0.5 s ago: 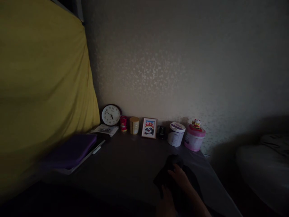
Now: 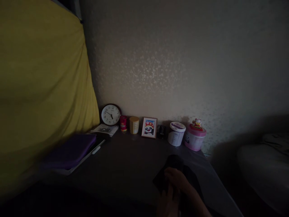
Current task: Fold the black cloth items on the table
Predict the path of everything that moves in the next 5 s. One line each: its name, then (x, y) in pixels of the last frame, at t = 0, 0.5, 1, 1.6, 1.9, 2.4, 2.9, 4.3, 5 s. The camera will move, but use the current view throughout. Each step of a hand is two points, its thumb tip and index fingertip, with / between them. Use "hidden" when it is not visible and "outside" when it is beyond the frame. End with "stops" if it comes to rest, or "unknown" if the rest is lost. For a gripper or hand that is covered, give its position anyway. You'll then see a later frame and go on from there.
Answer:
left hand: (175, 207)/(178, 186) (166, 201)/(173, 183) (165, 201)/(171, 184) (164, 204)/(171, 184) (163, 203)/(171, 183) (164, 206)/(171, 183) (171, 212)/(171, 184) (169, 207)/(170, 184) (170, 206)/(167, 185)
right hand: (167, 173)/(164, 174) (175, 179)/(170, 176) (172, 164)/(168, 161) (174, 171)/(171, 166) (175, 160)/(172, 156) (182, 167)/(179, 163) (204, 189)/(201, 185) (187, 170)/(184, 167) (169, 168)/(169, 163)

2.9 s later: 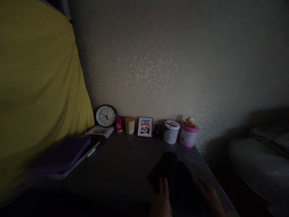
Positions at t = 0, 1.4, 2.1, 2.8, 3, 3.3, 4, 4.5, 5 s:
left hand: (166, 206)/(166, 180) (164, 202)/(164, 180) (165, 201)/(162, 181) (162, 200)/(166, 182) (162, 205)/(164, 181) (160, 201)/(164, 182) (160, 200)/(164, 181) (158, 199)/(163, 180) (162, 205)/(163, 180)
right hand: (197, 182)/(194, 179) (180, 165)/(178, 163) (164, 165)/(165, 161) (161, 169)/(157, 168) (169, 175)/(165, 171) (167, 169)/(164, 163) (167, 166)/(164, 164) (174, 163)/(171, 159) (168, 166)/(166, 160)

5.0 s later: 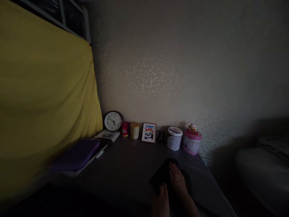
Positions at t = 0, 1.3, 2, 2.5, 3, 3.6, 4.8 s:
left hand: (163, 208)/(165, 184) (164, 204)/(161, 186) (166, 193)/(160, 184) (164, 199)/(158, 185) (164, 197)/(158, 185) (165, 201)/(159, 186) (160, 201)/(165, 182)
right hand: (170, 171)/(168, 165) (186, 166)/(183, 164) (191, 184)/(189, 182) (181, 182)/(177, 176) (190, 181)/(189, 182) (178, 166)/(177, 165) (164, 172)/(160, 171)

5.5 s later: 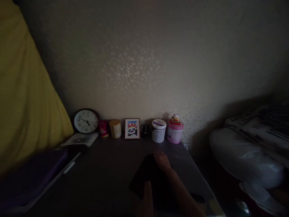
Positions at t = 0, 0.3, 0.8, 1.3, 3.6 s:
left hand: (149, 209)/(150, 183) (150, 211)/(149, 183) (152, 205)/(147, 181) (151, 204)/(146, 181) (154, 205)/(145, 184)
right hand: (155, 156)/(152, 154) (152, 169)/(149, 170) (182, 171)/(179, 171) (174, 168)/(171, 172) (150, 162)/(152, 161)

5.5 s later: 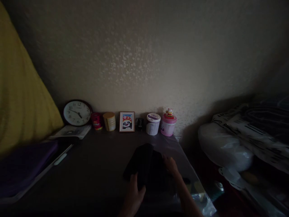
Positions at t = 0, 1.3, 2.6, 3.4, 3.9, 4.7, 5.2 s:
right hand: (163, 158)/(162, 158) (159, 150)/(158, 153) (138, 156)/(137, 153) (145, 152)/(141, 150) unknown

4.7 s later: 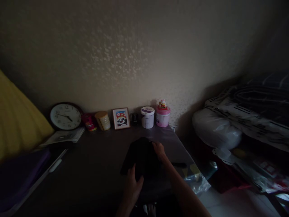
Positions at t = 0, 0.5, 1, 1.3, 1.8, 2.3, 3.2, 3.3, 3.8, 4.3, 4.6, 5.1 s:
left hand: (140, 175)/(135, 164) (140, 176)/(135, 164) (141, 179)/(137, 165) (143, 177)/(135, 160) (141, 178)/(141, 162) (142, 176)/(138, 164) (139, 174)/(135, 162) stops
right hand: (153, 143)/(153, 145) (148, 140)/(147, 141) (145, 142)/(146, 142) (143, 143)/(145, 142) (143, 143)/(144, 140) (143, 159)/(139, 153) (155, 146)/(153, 150) (153, 146)/(151, 149) (146, 145)/(145, 146) (148, 147)/(146, 145) stops

